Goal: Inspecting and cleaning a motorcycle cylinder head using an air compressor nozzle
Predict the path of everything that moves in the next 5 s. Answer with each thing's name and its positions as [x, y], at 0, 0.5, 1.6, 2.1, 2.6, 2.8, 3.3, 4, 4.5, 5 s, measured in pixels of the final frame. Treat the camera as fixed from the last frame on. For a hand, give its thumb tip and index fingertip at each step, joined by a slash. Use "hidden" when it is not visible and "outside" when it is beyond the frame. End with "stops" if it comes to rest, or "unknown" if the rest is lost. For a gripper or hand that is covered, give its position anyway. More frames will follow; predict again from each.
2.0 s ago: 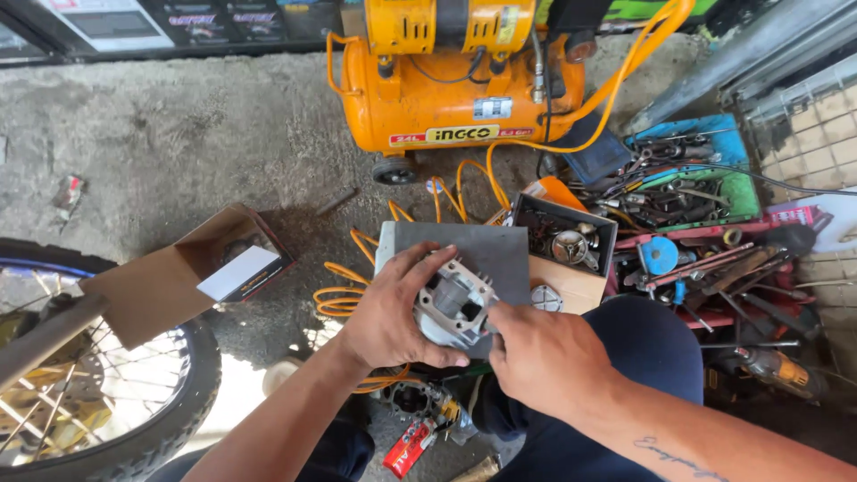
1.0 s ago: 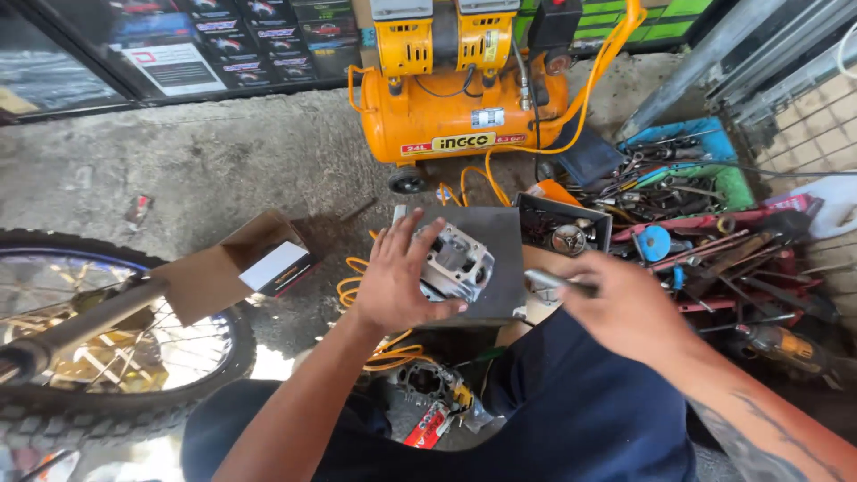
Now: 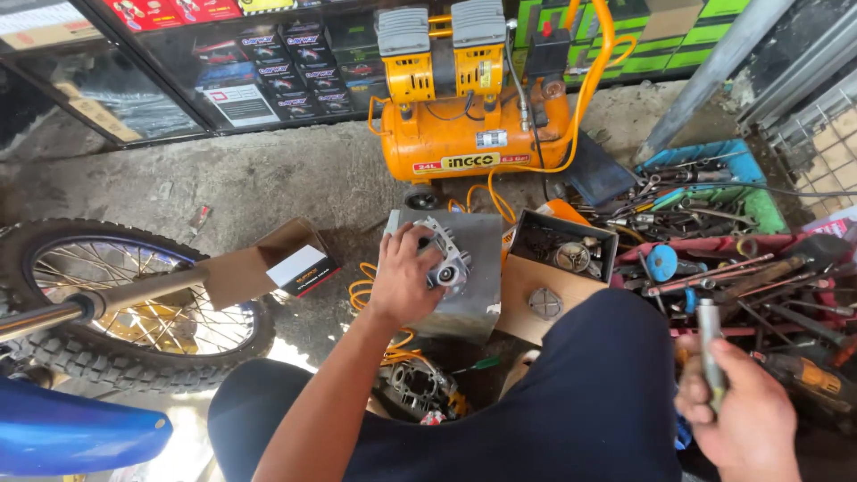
silver cylinder head: [439, 258] [443, 256] [436, 253] [423, 251] [473, 269] [401, 295] [450, 317] [497, 321] [461, 297] [477, 341]
cylindrical steel tool: [711, 351] [569, 337] hidden hidden hidden hidden hidden hidden hidden hidden
left hand: [443, 291]/[440, 261] [445, 290]/[443, 260] [448, 285]/[425, 227] [432, 277]/[391, 224] [426, 385]/[425, 190] outside/[267, 172] outside/[192, 251] outside/[310, 263] [379, 240]/[423, 229] [431, 283]/[440, 310]
right hand: [720, 346]/[690, 343] [558, 350]/[558, 328] [497, 404]/[499, 398] [475, 344]/[481, 349] [541, 237]/[497, 208] [548, 358]/[494, 195] [586, 353]/[607, 206] [631, 235]/[582, 237] [581, 261]/[494, 274] [532, 281]/[499, 296]

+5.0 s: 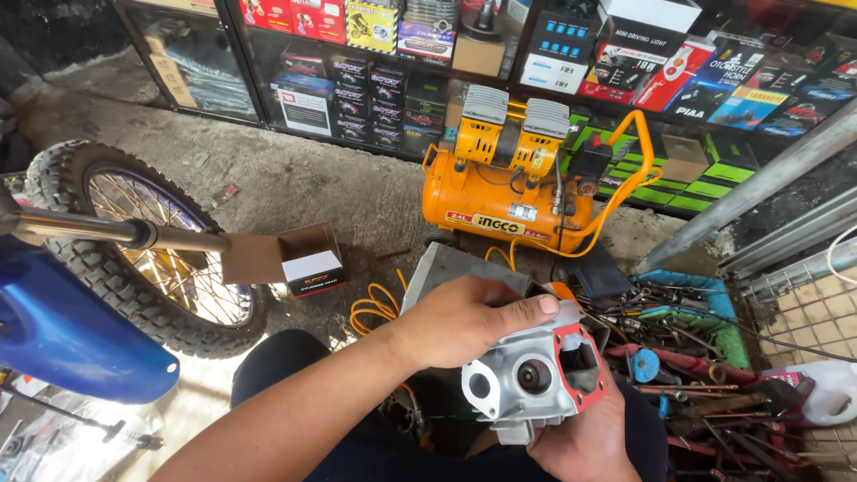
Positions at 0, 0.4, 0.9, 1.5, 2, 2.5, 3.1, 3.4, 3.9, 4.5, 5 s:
silver cylinder head: [533, 375] [538, 347] [511, 342] [464, 311] [476, 305] [468, 300] [493, 303] [478, 313] [469, 324] [463, 323] [474, 303]
dark steel camshaft: hidden hidden hidden hidden hidden hidden hidden hidden [611, 346] [554, 334] [355, 332]
left hand: [544, 307]/[517, 338] [487, 292]/[512, 306] [466, 289]/[501, 306] [482, 350]/[441, 269] [505, 335]/[445, 270] [460, 372]/[462, 361] [528, 293]/[516, 254] [513, 315]/[497, 267] [501, 332]/[489, 285] [503, 307]/[497, 286] [349, 291]/[364, 300]
right hand: [577, 341]/[545, 346] [617, 334]/[557, 318] [592, 338]/[536, 331] [508, 387]/[493, 367] [526, 352]/[515, 336] [478, 317]/[488, 254] [666, 317]/[665, 331] [619, 344]/[618, 354] [611, 328]/[627, 352] [575, 330]/[575, 325] [466, 456]/[473, 455]

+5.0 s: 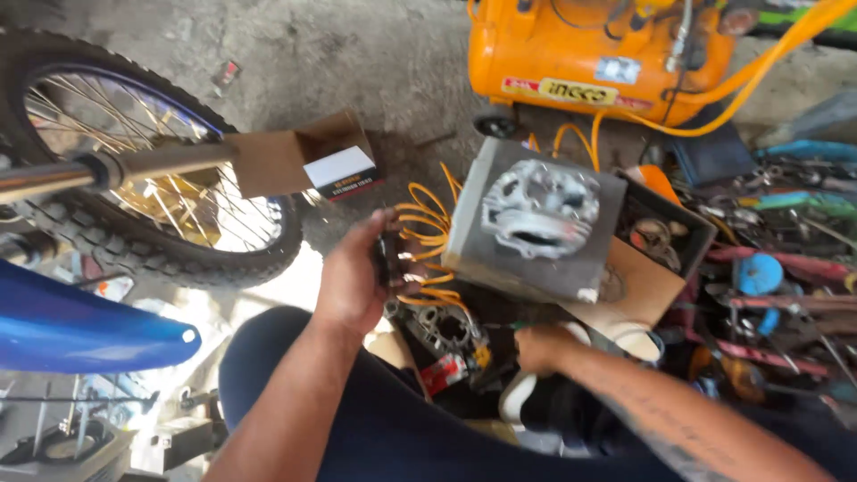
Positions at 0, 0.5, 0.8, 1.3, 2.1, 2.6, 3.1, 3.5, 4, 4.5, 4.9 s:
dark steel camshaft: [387, 261] [392, 239] [383, 236] [406, 296] [408, 269] [389, 249] [385, 242] [383, 239] [377, 227] stops
yellow air blow gun: hidden hidden hidden [486, 247] [563, 272] [436, 279] [442, 273] [460, 263] [464, 283] [423, 295] [419, 289]
orange coiled air hose: [426, 234] [426, 234] [436, 239] [410, 296] [438, 321] [417, 336] [426, 337] [441, 344] [459, 351] [417, 342] [415, 338]
left hand: [373, 211]/[395, 216] [369, 199]/[402, 200] [390, 211]/[394, 193] [396, 232]/[440, 272] [383, 209]/[433, 221] [348, 194]/[397, 204] [357, 195]/[395, 203] [352, 189]/[389, 194] [346, 188]/[373, 189] [335, 191]/[366, 196] [329, 194]/[361, 197]
right hand: [521, 361]/[528, 358] [466, 326]/[471, 314] [491, 349]/[498, 342] [520, 379]/[488, 351] [531, 312]/[533, 246] [413, 290]/[428, 278] [420, 288]/[430, 274] [447, 287]/[444, 269] [447, 305]/[450, 294] [436, 320]/[438, 327] [433, 306]/[438, 321]

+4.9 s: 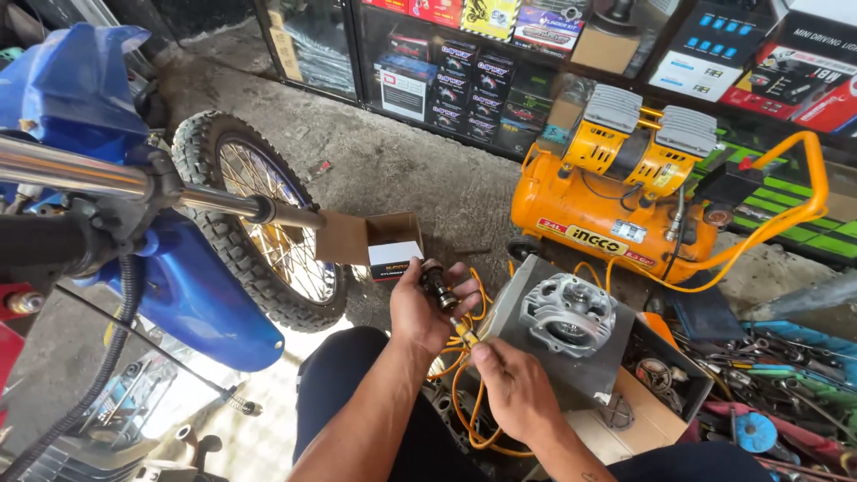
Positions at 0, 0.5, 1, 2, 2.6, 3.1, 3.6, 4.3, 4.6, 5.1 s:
dark steel camshaft: [438, 287] [441, 285] [441, 297] [453, 297] [461, 302] [466, 306] [456, 289] [448, 288] [469, 308] [512, 360]
yellow air blow gun: [469, 337] [470, 305] [478, 295] [488, 314] [503, 318] [488, 316] [487, 319] [477, 335] [494, 398] hidden
orange coiled air hose: [459, 375] [460, 367] [466, 368] [469, 365] [474, 362] [476, 370] [477, 371] [471, 384] [462, 363] [474, 399]
left hand: [409, 259]/[432, 266] [417, 263]/[430, 252] [437, 260]/[446, 250] [438, 265]/[469, 284] [452, 271]/[473, 284] [465, 281]/[480, 291] [449, 258]/[467, 265] [431, 259]/[478, 278] [462, 271]/[479, 287] [519, 326]/[520, 353]
right hand: [481, 349]/[475, 370] [482, 315]/[483, 347] [494, 298]/[482, 332] [519, 315]/[493, 356] [527, 320]/[523, 364] [507, 313]/[514, 365] [506, 321]/[511, 365] [495, 334]/[489, 375] [482, 411]/[491, 408] [523, 410]/[521, 412]

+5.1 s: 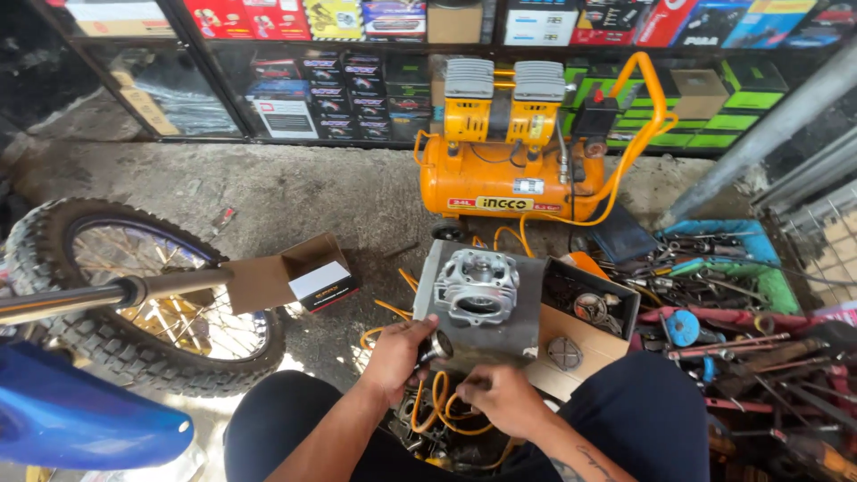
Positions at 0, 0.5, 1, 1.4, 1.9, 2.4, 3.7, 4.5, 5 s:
dark steel camshaft: [431, 352] [487, 356] [485, 319] [481, 315] hidden hidden hidden hidden [478, 271]
left hand: [428, 318]/[436, 343] [480, 303]/[465, 310] [460, 319]/[483, 274] [469, 323]/[480, 270] [474, 307]/[476, 271] [467, 306]/[474, 273] [468, 305]/[476, 269] [477, 311]/[475, 267] [471, 311]/[459, 245]
right hand: [464, 394]/[465, 396] [500, 351]/[492, 354] [491, 314]/[480, 324] [486, 324]/[479, 318] [508, 313]/[523, 310] [494, 315]/[496, 272] [489, 311]/[501, 275] [488, 309]/[495, 277] [492, 307]/[509, 252]

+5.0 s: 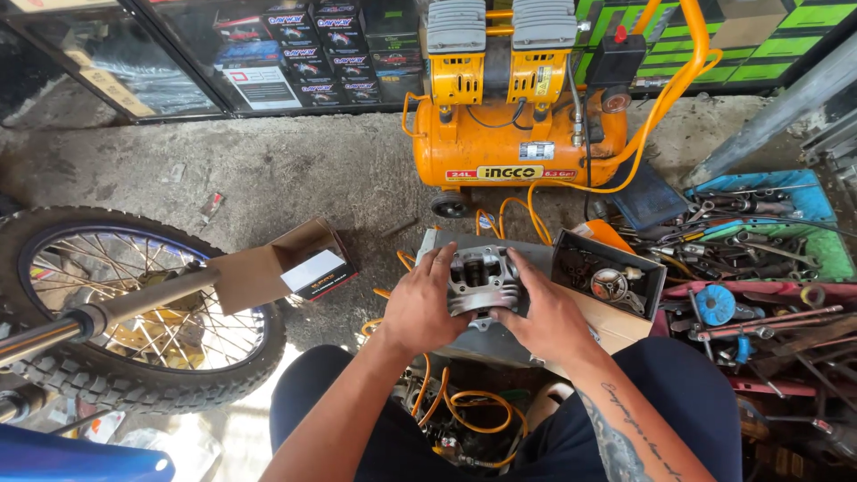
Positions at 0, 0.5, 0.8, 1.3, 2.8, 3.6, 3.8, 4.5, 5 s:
left hand: [469, 320]/[451, 243] [475, 322]/[456, 245] [476, 322]/[469, 276] [480, 318]/[470, 283] [486, 320]/[468, 283] [485, 313]/[467, 275] [481, 316]/[459, 250] [463, 324]/[470, 268] [466, 322]/[476, 271]
right hand: [493, 317]/[511, 249] [496, 319]/[514, 256] [499, 323]/[518, 256] [498, 323]/[520, 256] [494, 316]/[517, 252] [499, 315]/[515, 253] [496, 316]/[515, 253] [500, 329]/[505, 324] [485, 376]/[495, 326]

